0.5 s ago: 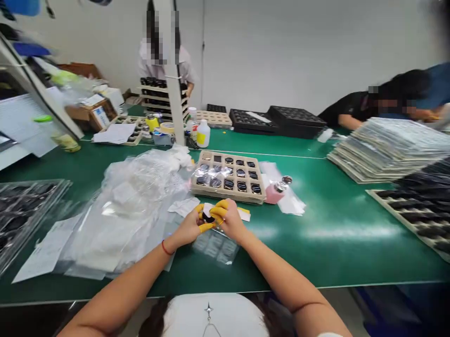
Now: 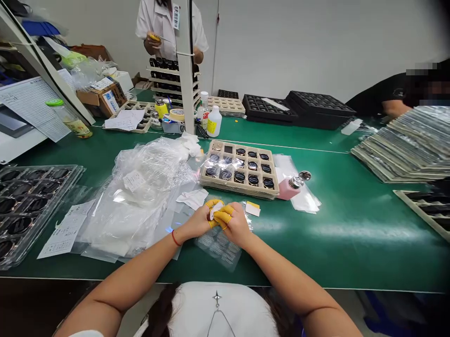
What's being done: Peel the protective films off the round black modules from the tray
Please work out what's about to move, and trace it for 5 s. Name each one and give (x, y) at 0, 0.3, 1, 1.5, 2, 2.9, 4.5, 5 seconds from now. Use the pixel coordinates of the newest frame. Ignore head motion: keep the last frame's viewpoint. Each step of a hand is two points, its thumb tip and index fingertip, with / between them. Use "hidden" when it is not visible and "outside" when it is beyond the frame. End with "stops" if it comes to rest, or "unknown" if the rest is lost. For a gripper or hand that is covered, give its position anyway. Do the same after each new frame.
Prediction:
round black module: (210, 215) (214, 205) (219, 209) (221, 213) (221, 213) (221, 211) (224, 213) (229, 145)
small white wiping cloth: (217, 208) (227, 197) stops
clear plastic film sheet: (221, 247) (221, 247) (228, 233) (227, 238) stops
left hand: (224, 221)/(223, 205) (222, 213)/(218, 198) (225, 220)/(223, 203) (227, 222)/(226, 205) (227, 222)/(226, 205) (227, 221)/(226, 205) (228, 224)/(229, 204) (220, 210)/(218, 198)
right hand: (220, 213)/(214, 213) (237, 196)/(234, 192) (234, 203)/(234, 205) (228, 208)/(227, 209) (228, 208)/(227, 210) (235, 205)/(233, 202) (236, 207)/(233, 199) (231, 140)/(231, 140)

